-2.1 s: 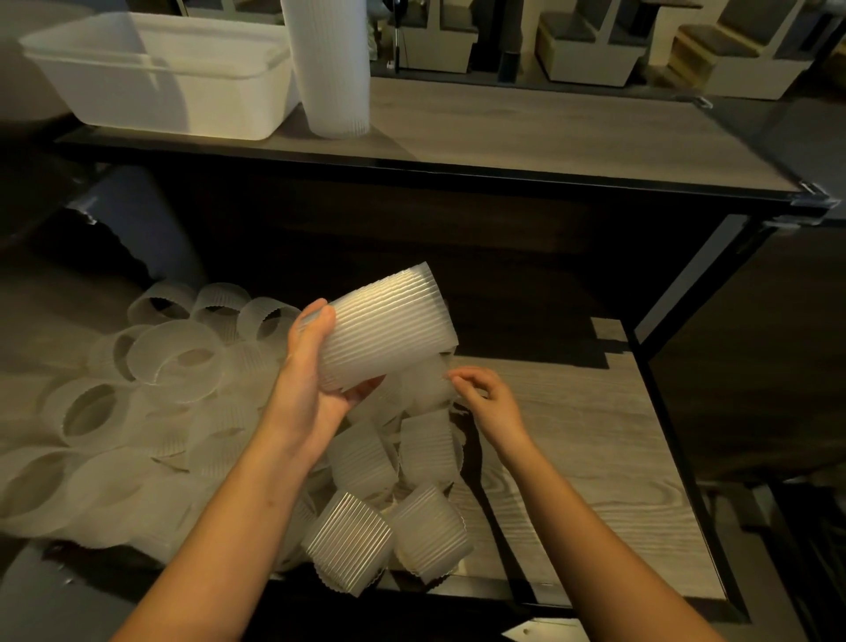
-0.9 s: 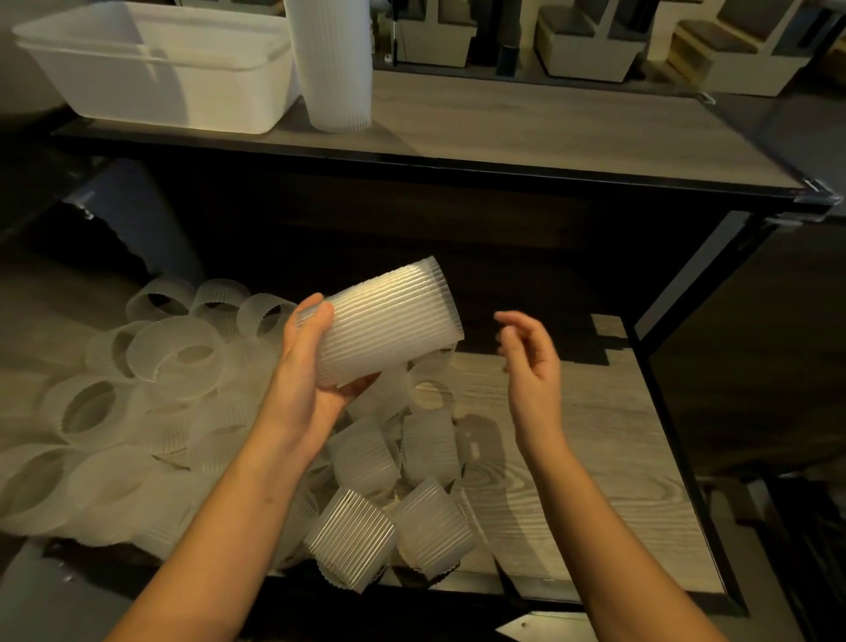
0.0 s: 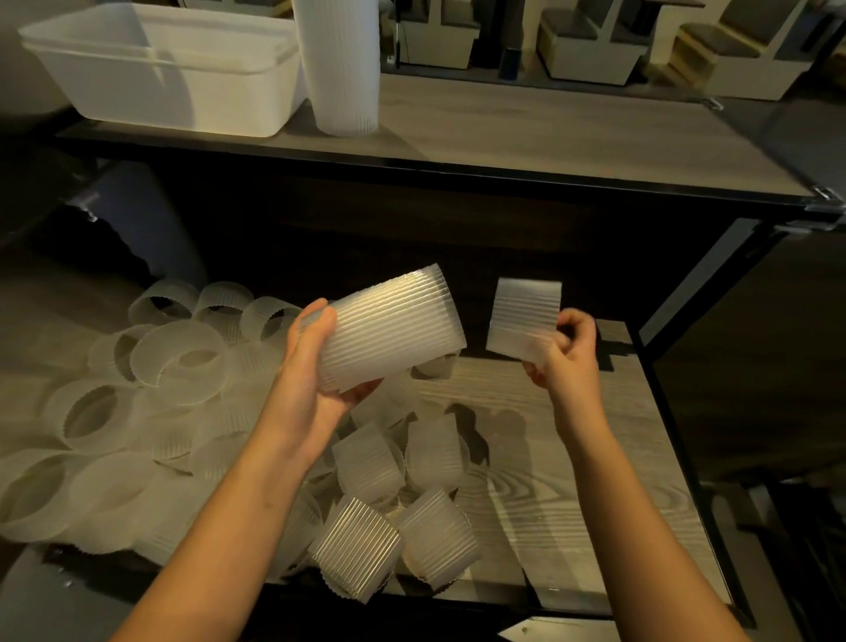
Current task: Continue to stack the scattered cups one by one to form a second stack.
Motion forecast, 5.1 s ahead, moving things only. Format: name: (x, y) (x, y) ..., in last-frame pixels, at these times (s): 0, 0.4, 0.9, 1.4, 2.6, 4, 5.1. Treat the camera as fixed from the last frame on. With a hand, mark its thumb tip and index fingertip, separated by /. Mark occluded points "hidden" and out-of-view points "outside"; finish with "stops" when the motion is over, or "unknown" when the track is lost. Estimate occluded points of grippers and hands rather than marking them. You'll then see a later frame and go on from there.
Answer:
stack of ribbed translucent cups: (390, 328) (392, 332) (389, 340) (373, 331) (368, 331) (382, 335) (393, 339)
ribbed translucent cup: (524, 319) (495, 306) (452, 328) hidden hidden hidden hidden
ribbed translucent cup: (438, 364) (438, 364) hidden hidden (488, 292) hidden hidden
ribbed translucent cup: (435, 453) (435, 453) (435, 453) (435, 453) (435, 453) (474, 395) hidden
left hand: (335, 315)/(332, 299) (336, 323)/(344, 300) (338, 326)/(335, 300) (317, 324)/(316, 300) (311, 321)/(313, 300) (320, 327)/(321, 303) (333, 330)/(334, 301)
right hand: (529, 330)/(549, 310) (479, 312)/(482, 289) (448, 330)/(452, 298) (441, 325)/(436, 287) (501, 310)/(523, 245) (498, 390)/(507, 353) (508, 351)/(511, 325)

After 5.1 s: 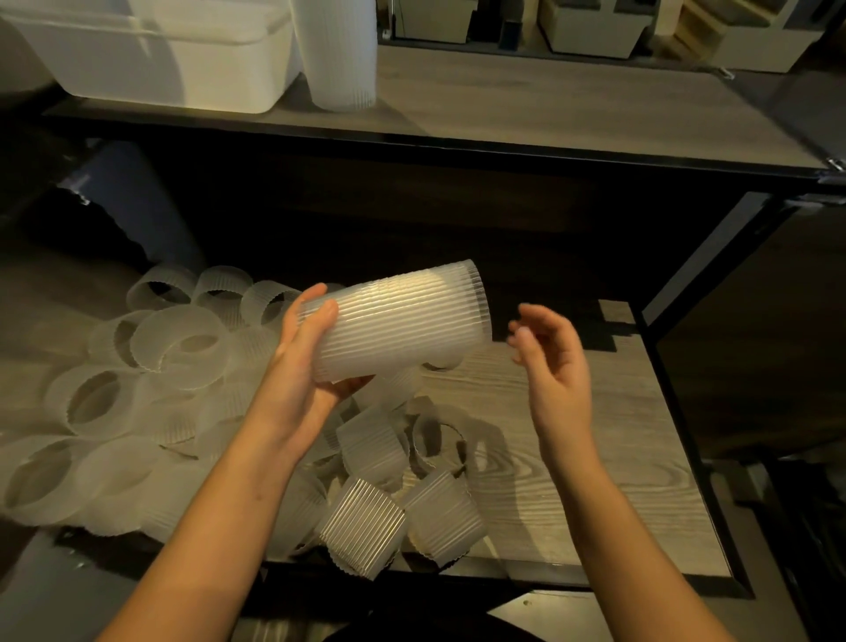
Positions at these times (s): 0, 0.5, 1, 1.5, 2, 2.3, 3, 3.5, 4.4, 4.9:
stack of ribbed translucent cups: (397, 320) (391, 318) (405, 325) (422, 338) (413, 359) (390, 354) (384, 361) (381, 358) (381, 351) (383, 351)
ribbed translucent cup: (442, 438) (481, 382) (531, 312) hidden hidden hidden hidden hidden hidden hidden
ribbed translucent cup: (444, 515) (444, 515) (444, 515) (444, 515) (442, 517) (479, 457) (496, 365) hidden hidden hidden
ribbed translucent cup: hidden hidden hidden hidden hidden (433, 534) (433, 534) (433, 534) (561, 364) (533, 346)
left hand: (336, 312)/(335, 282) (325, 310)/(324, 279) (339, 318)/(342, 285) (348, 331)/(350, 296) (337, 350)/(343, 315) (307, 346)/(313, 314) (299, 355)/(307, 315) (293, 352)/(300, 314) (291, 341)/(300, 302) (299, 337)/(310, 297)
right hand: (513, 331)/(516, 305) (516, 373)/(505, 362) (521, 314)/(509, 311) (508, 362)/(487, 371) (447, 493)/(436, 456) (504, 444)/(501, 403) (523, 383)/(539, 335) (453, 469)/(462, 429) (549, 327)/(537, 313) (503, 329)/(488, 318)

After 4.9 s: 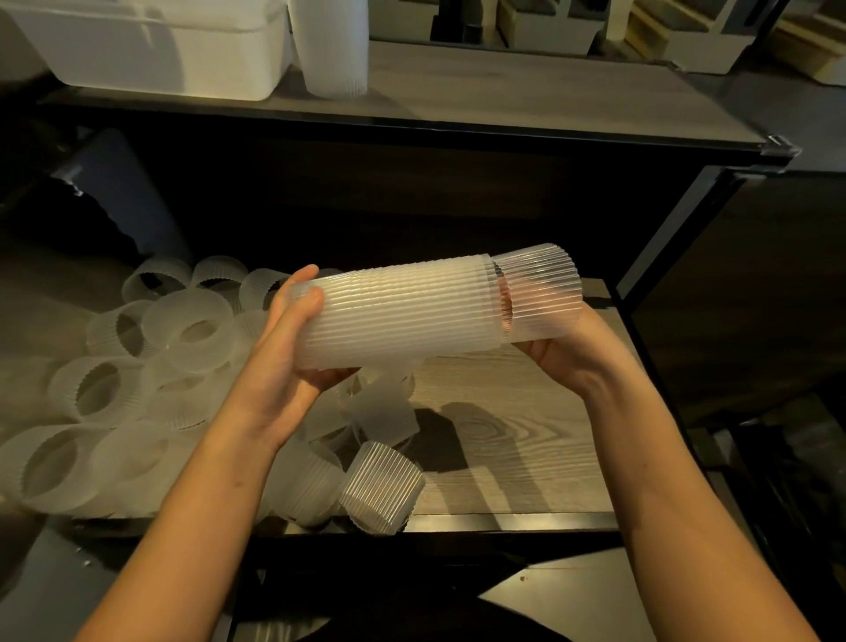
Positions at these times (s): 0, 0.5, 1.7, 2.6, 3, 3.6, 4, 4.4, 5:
stack of ribbed translucent cups: (398, 312) (413, 305) (338, 286) (343, 296) (308, 297) (285, 305) (303, 301) (306, 300) (307, 295)
ribbed translucent cup: (537, 293) (501, 293) hidden hidden hidden hidden hidden hidden hidden
ribbed translucent cup: hidden hidden (452, 306) (431, 268) hidden hidden hidden hidden hidden
ribbed translucent cup: (389, 356) (389, 356) (389, 356) (389, 356) (389, 356) (392, 334) (421, 230) (382, 263) hidden
left hand: (322, 299)/(326, 266) (336, 290)/(334, 261) (251, 285)/(246, 257) (253, 293)/(253, 268) (206, 297)/(213, 283) (177, 304)/(186, 291) (198, 302)/(208, 286) (203, 300)/(208, 284) (206, 297)/(210, 280)
right hand: (502, 291)/(486, 284) (467, 308)/(460, 295) (456, 321)/(447, 312) (444, 303)/(416, 293) (425, 322)/(422, 297) (432, 319)/(420, 313) (474, 260)/(453, 251) (419, 297)/(402, 279) (390, 396)/(383, 401)

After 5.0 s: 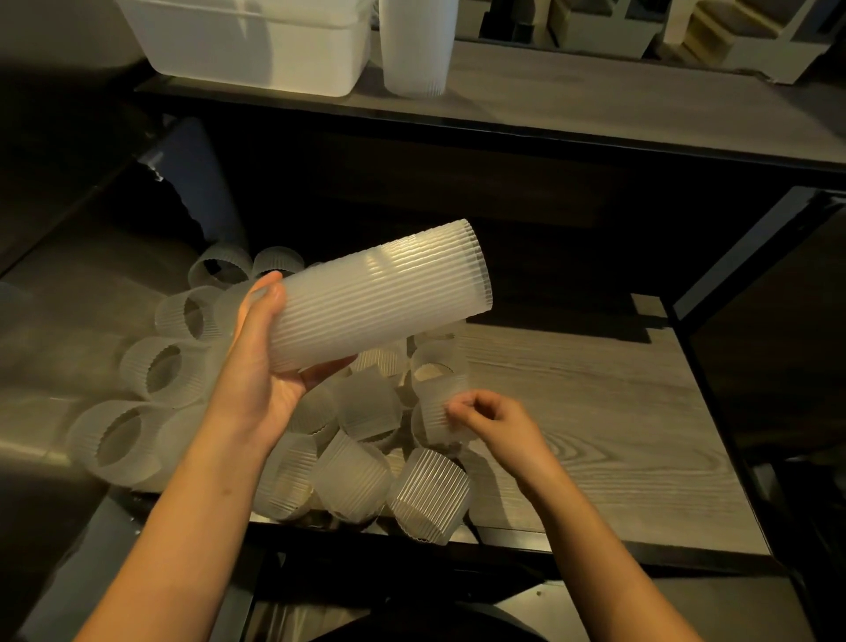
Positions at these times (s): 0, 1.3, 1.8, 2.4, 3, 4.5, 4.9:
stack of ribbed translucent cups: (379, 297) (392, 294) (381, 293) (398, 292) (404, 298) (387, 295) (364, 279)
ribbed translucent cup: (439, 359) (439, 359) (467, 347) (555, 259) hidden hidden hidden
ribbed translucent cup: hidden (445, 425) (445, 425) (445, 425) (444, 426) (504, 273) hidden
left hand: (286, 292)/(288, 275) (293, 284)/(293, 261) (282, 285)/(281, 261) (301, 286)/(304, 261) (300, 285)/(302, 261) (275, 282)/(274, 254) (251, 272)/(249, 252)
right hand: (447, 403)/(441, 408) (477, 350)/(483, 334) (502, 339)/(497, 331) (526, 271)/(521, 277) (455, 404)/(458, 386) (474, 282)/(469, 288) (488, 272)/(495, 258)

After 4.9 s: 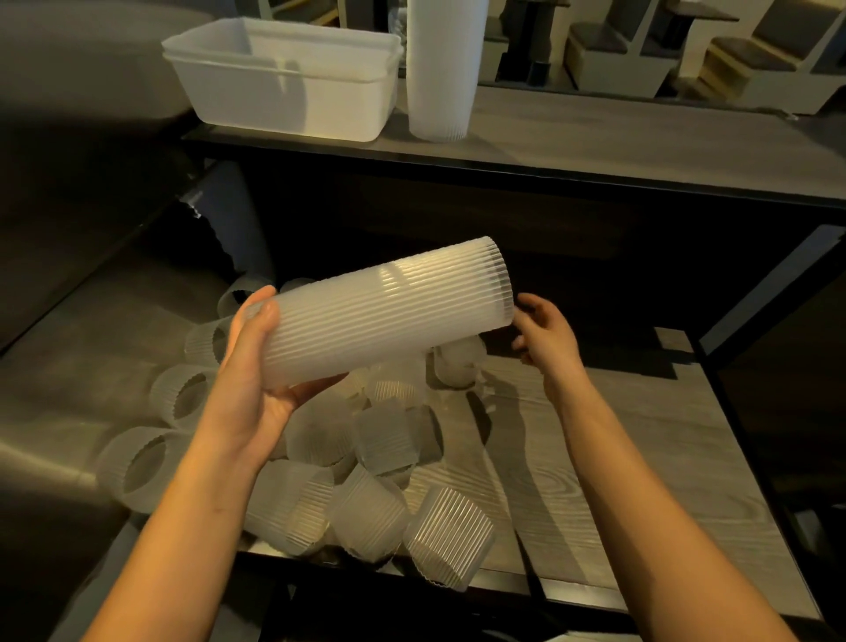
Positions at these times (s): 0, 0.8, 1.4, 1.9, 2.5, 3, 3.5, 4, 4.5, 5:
stack of ribbed translucent cups: (387, 315) (363, 310) (379, 316) (385, 323) (375, 321) (399, 316) (421, 330) (415, 337) stops
ribbed translucent cup: (459, 360) (466, 343) (523, 263) (464, 282) hidden hidden hidden hidden hidden hidden
ribbed translucent cup: hidden hidden (459, 364) (459, 364) (466, 368) (573, 274) (544, 306) hidden hidden hidden
ribbed translucent cup: (449, 536) (449, 536) (449, 536) (449, 536) (449, 536) (449, 536) (449, 536) (446, 533) (470, 455) (611, 328)
left hand: (281, 308)/(280, 288) (252, 306)/(252, 286) (270, 312)/(275, 292) (274, 319)/(277, 298) (264, 315)/(267, 293) (290, 307)/(291, 287) (307, 316)/(308, 294) (299, 325)/(302, 303) stops
right hand: (509, 307)/(515, 292) (473, 345)/(470, 343) (556, 287)/(532, 296) (503, 304)/(476, 331) (470, 384)/(464, 368) (599, 311)/(596, 297) (551, 358)/(533, 335) (445, 541)/(442, 509) (489, 452)/(474, 436) (646, 350)/(634, 348)

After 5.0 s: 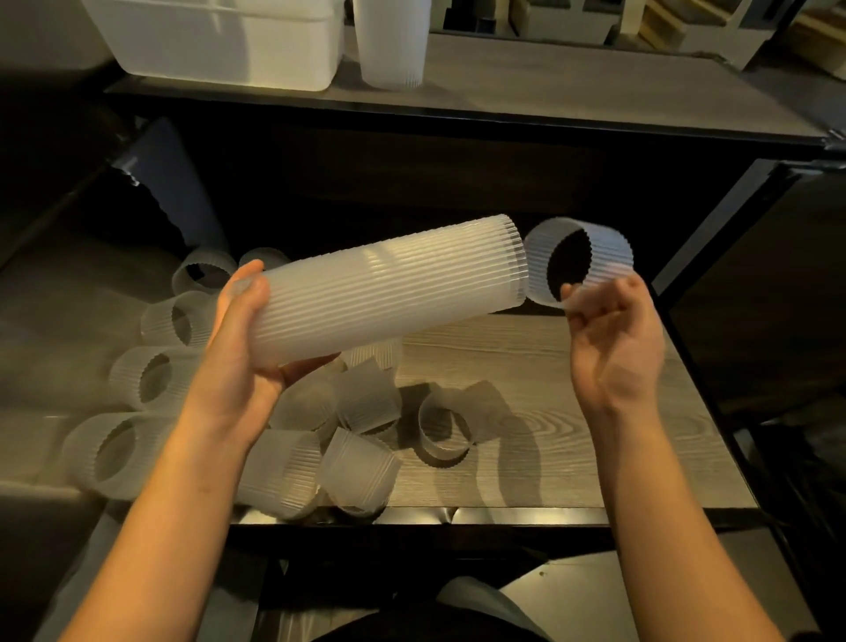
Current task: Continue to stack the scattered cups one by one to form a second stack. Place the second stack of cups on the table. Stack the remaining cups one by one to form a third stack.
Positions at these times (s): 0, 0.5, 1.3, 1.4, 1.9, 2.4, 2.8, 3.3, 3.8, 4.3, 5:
stack of ribbed translucent cups: (387, 291) (401, 311) (396, 334) (393, 333) (396, 330) (422, 293) (510, 154) outside outside stops
ribbed translucent cup: (578, 265) (524, 286) hidden hidden hidden hidden hidden hidden hidden hidden hidden
ribbed translucent cup: (447, 422) (447, 422) (463, 415) (485, 397) (560, 315) hidden hidden hidden hidden hidden hidden
left hand: (270, 284)/(267, 262) (282, 302)/(281, 276) (276, 327)/(275, 299) (271, 327)/(270, 299) (268, 319)/(268, 293) (290, 302)/(295, 278) (346, 180)/(386, 189) (477, 18)/outside (475, 34)/outside (485, 32)/outside (379, 202)/(349, 149)
right hand: (610, 282)/(599, 280) (539, 306)/(508, 298) (489, 396)/(471, 387) (511, 379)/(496, 366) (537, 315)/(536, 329) (463, 330)/(455, 308) (419, 238)/(425, 205) outside (458, 9)/outside (473, 6)/outside (444, 240)/(453, 212)

